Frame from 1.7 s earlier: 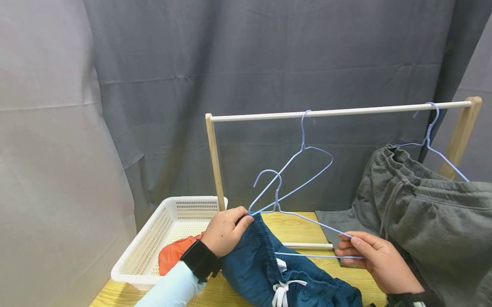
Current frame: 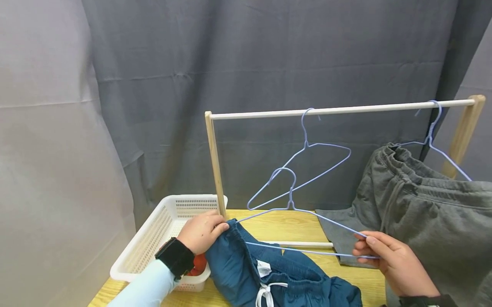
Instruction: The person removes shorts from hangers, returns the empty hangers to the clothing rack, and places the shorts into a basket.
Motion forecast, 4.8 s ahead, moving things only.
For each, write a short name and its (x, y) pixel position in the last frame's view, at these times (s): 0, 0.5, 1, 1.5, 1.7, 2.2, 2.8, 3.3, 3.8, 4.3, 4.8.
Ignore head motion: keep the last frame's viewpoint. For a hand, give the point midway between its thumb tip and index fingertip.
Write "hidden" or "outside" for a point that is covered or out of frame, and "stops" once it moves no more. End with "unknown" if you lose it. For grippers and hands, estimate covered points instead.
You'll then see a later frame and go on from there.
light blue wire hanger: (295, 226) (298, 226) (305, 222) (317, 212) (322, 207) (358, 185) (363, 170) (358, 162) (354, 161) (342, 168) (347, 166)
right hand: (366, 236) (369, 236) (378, 237) (389, 234) (393, 233) (412, 226) (412, 217) (406, 205) (401, 203) (392, 207) (386, 214)

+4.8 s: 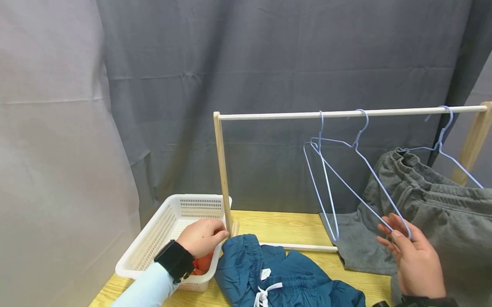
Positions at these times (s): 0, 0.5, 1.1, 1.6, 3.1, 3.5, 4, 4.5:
left hand: (235, 233) (221, 232) (207, 232) (188, 235) (170, 245) stops
right hand: (394, 219) (386, 222) (380, 224) (375, 226) (326, 248) (303, 256) (282, 263) (276, 268)

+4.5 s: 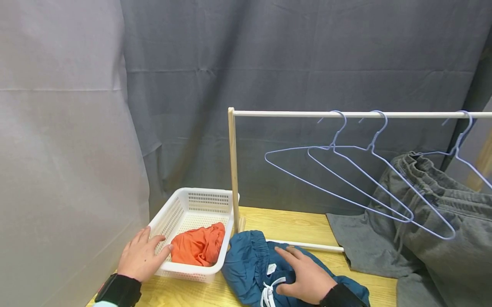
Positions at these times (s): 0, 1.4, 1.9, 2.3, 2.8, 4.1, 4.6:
teal shorts with white drawstring: (283, 276) (281, 274) (281, 275) (281, 276) (279, 276) (266, 258) (256, 247)
right hand: (282, 265) (275, 283) (280, 279) (279, 276) (281, 272) (274, 244) (262, 227)

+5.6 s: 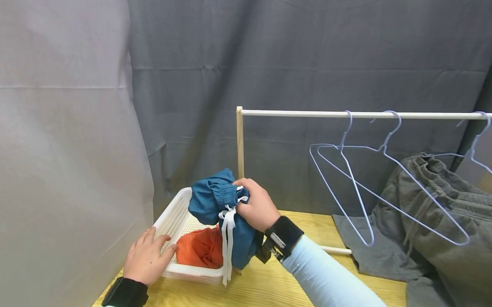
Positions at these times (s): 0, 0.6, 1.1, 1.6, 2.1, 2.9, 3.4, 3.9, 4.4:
teal shorts with white drawstring: (227, 212) (214, 192) (205, 170) (198, 184) (202, 203) (201, 217) (202, 221) (203, 221) (206, 219)
right hand: (242, 194) (229, 173) (222, 156) (214, 170) (217, 186) (217, 199) (216, 199) (219, 204) (226, 210)

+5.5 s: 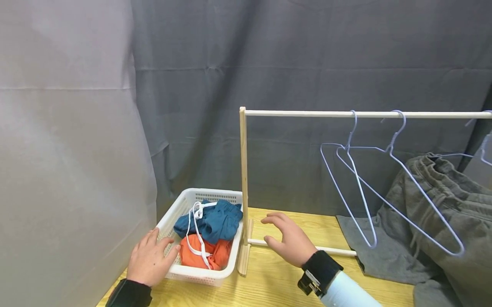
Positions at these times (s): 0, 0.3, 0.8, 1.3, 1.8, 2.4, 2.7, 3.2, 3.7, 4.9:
left hand: (185, 241) (185, 242) (184, 242) (184, 241) (185, 240) (188, 234) (197, 220) (219, 201) (237, 186) (257, 168)
right hand: (270, 227) (284, 231) (299, 238) (318, 241) (332, 249) (340, 257) (340, 257) (340, 257) (341, 257) (345, 260)

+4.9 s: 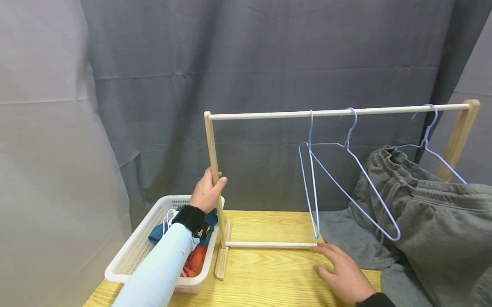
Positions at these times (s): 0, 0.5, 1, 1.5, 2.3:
right hand: (316, 253) (317, 253) (318, 245) (323, 223) (332, 205)

